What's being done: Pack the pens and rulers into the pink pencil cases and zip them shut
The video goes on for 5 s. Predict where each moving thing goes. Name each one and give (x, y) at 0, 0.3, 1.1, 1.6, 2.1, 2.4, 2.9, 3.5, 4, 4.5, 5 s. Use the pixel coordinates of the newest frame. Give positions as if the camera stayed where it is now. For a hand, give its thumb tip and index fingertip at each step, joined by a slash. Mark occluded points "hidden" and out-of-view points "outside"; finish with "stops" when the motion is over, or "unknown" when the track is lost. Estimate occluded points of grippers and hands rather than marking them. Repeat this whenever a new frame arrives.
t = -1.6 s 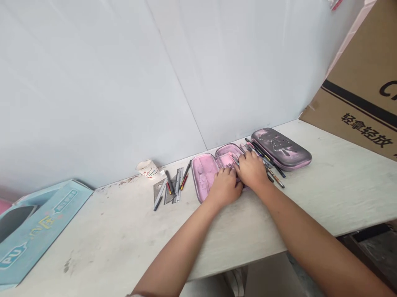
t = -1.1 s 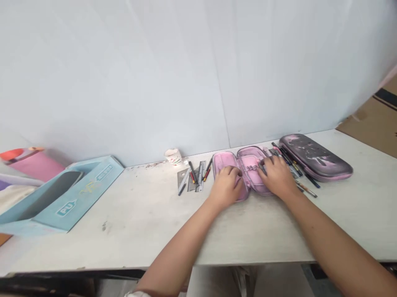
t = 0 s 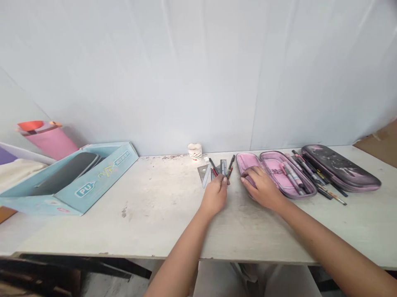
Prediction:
white pen with dark cap: (222, 181) (272, 169) (286, 177) (294, 182) stops
short red pencil: (214, 173) (214, 173) (214, 173) (214, 173) (215, 173) (215, 173) (215, 173) (258, 167) (255, 168) (245, 175) (250, 177)
small white pencil sharpener: (207, 159) (207, 159) (207, 159) (207, 159) (207, 159) (207, 159) (207, 159) hidden hidden (231, 172) (242, 175)
left hand: (227, 179)/(229, 186) (277, 169)/(279, 175) (271, 170)/(274, 167) (200, 172)/(203, 169) (205, 173)/(205, 170) (204, 173)/(205, 170) (212, 171)/(212, 171) (212, 164)/(213, 162) (211, 156)/(213, 155) (230, 171)/(235, 169) (248, 178)/(247, 178)
right hand: (244, 179)/(242, 179) (279, 164)/(276, 165) (285, 174)/(289, 171) (231, 174)/(232, 172) (214, 174)/(217, 173) (213, 178)/(217, 175) (219, 175)/(221, 174) (263, 173)/(262, 171) (261, 171)/(258, 170) (253, 178)/(250, 177) (258, 180)/(252, 180)

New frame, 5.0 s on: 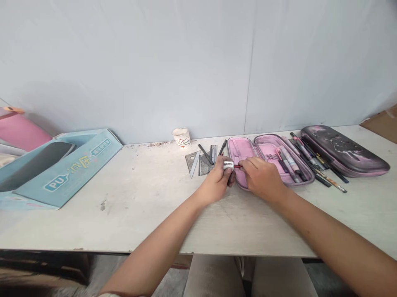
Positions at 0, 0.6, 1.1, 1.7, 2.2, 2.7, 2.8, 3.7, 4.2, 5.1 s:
short red pencil: (238, 166) (240, 161) (244, 165) (238, 163) (230, 158) (233, 161) (234, 161) (238, 165) (238, 163) (244, 156)
small white pencil sharpener: (228, 164) (231, 159) (236, 163) (228, 162) (221, 159) (223, 162) (226, 159) (229, 164) (227, 161) (223, 159)
left hand: (234, 168)/(233, 167) (238, 161)/(239, 159) (242, 167)/(240, 165) (234, 165)/(231, 163) (230, 161)/(226, 160) (230, 159)/(227, 159) (235, 163)/(230, 161) (237, 167)/(234, 165) (233, 162)/(231, 160) (231, 158)/(229, 156)
right hand: (247, 169)/(240, 169) (244, 163)/(244, 168) (242, 164)/(250, 174) (233, 162)/(241, 172) (232, 162)/(237, 169) (238, 165)/(237, 164) (239, 163)/(241, 171) (240, 169)/(241, 175) (243, 163)/(242, 166) (248, 158)/(242, 150)

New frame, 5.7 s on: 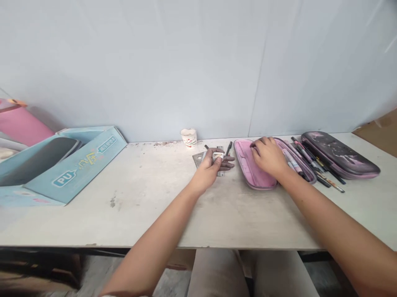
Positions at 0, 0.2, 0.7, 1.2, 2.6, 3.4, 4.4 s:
small white pencil sharpener: (218, 155) (184, 158) (138, 156) hidden (229, 130) (274, 136) (274, 143)
crumpled paper cup: (189, 137) (189, 137) (178, 150) (166, 163) (182, 140) stops
short red pencil: hidden (226, 161) (226, 161) (226, 161) (226, 161) (226, 161) (250, 148)
left hand: (225, 156)/(223, 154) (191, 157)/(190, 156) (143, 157)/(145, 156) (153, 159)/(154, 154) (231, 135)/(234, 129) (249, 132)/(248, 132) (248, 154)/(249, 160)
right hand: (254, 149)/(252, 147) (220, 145)/(219, 143) (183, 149)/(184, 148) (175, 162)/(172, 161) (234, 136)/(228, 128) (272, 134)/(270, 133) (255, 152)/(251, 155)

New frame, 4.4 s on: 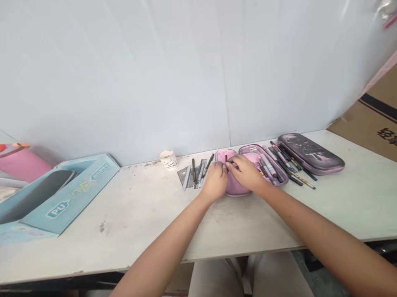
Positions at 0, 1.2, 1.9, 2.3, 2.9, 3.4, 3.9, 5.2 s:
black pen: (208, 165) (208, 165) (198, 157) (220, 179) (244, 160) (224, 170) (232, 173) hidden
left hand: (224, 166)/(227, 172) (191, 178)/(194, 173) (191, 182)/(195, 168) (212, 186)/(214, 183) (224, 166)/(220, 173) (217, 173)/(220, 168) (218, 180)/(226, 174) (198, 177)/(192, 177)
right hand: (228, 164)/(228, 167) (230, 167)/(232, 165) (206, 163)/(210, 160) (226, 177)/(224, 177) (253, 163)/(251, 160) (235, 173)/(232, 171) (245, 170)/(241, 169) (227, 172)/(228, 168)

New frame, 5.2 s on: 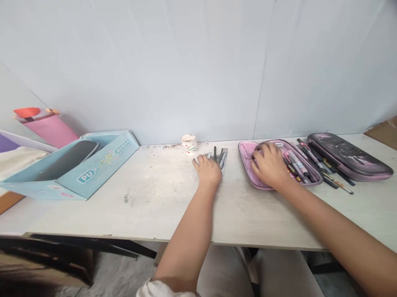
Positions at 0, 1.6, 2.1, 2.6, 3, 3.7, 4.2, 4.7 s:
black pen: (215, 154) (295, 154) hidden hidden hidden hidden hidden hidden
long grey set square: (212, 167) (212, 167) (212, 167) (217, 155) (220, 146) (250, 160) hidden hidden
left hand: (218, 163)/(211, 162) (254, 162)/(251, 158) (195, 154)/(198, 152) (193, 151)/(198, 152) (223, 156)/(224, 144) (257, 167)/(262, 163) (216, 168)/(215, 158) (215, 169)/(216, 159)
right hand: (253, 160)/(254, 157) (296, 160)/(299, 160) (217, 167)/(219, 165) (205, 168)/(207, 168) (229, 154)/(228, 151) (258, 168)/(259, 166) (239, 167)/(238, 165) (223, 149)/(221, 152)

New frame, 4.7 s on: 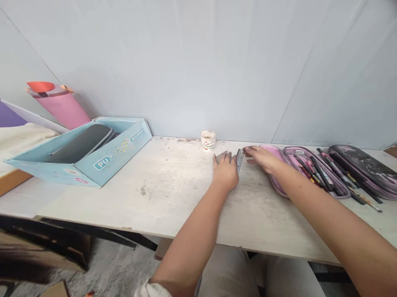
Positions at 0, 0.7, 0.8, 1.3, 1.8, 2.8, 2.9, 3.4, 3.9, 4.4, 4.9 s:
grey protractor: (235, 162) (228, 159) (228, 159) (249, 159) (281, 168) (286, 173) stops
straight grey ruler: (239, 161) (239, 161) (239, 161) (239, 161) (239, 161) (243, 151) (258, 148) (283, 164) (287, 169) (292, 174) (292, 174)
small grey set square: (220, 157) (220, 157) (220, 157) (220, 157) (220, 157) (220, 157) (220, 157) (220, 157) (218, 160) (231, 174) (235, 186)
left hand: (235, 168)/(235, 157) (238, 170)/(234, 157) (237, 169)/(233, 157) (251, 168)/(250, 152) (290, 176)/(284, 163) unknown
right hand: (245, 149)/(240, 152) (242, 142)/(233, 148) (242, 142)/(234, 148) (254, 153)/(250, 146) (286, 164)/(279, 161) (249, 160)/(244, 152) (261, 160)/(255, 151) (281, 167)/(274, 164) (276, 170)/(270, 168) (237, 158)/(234, 163) (245, 152)/(239, 163)

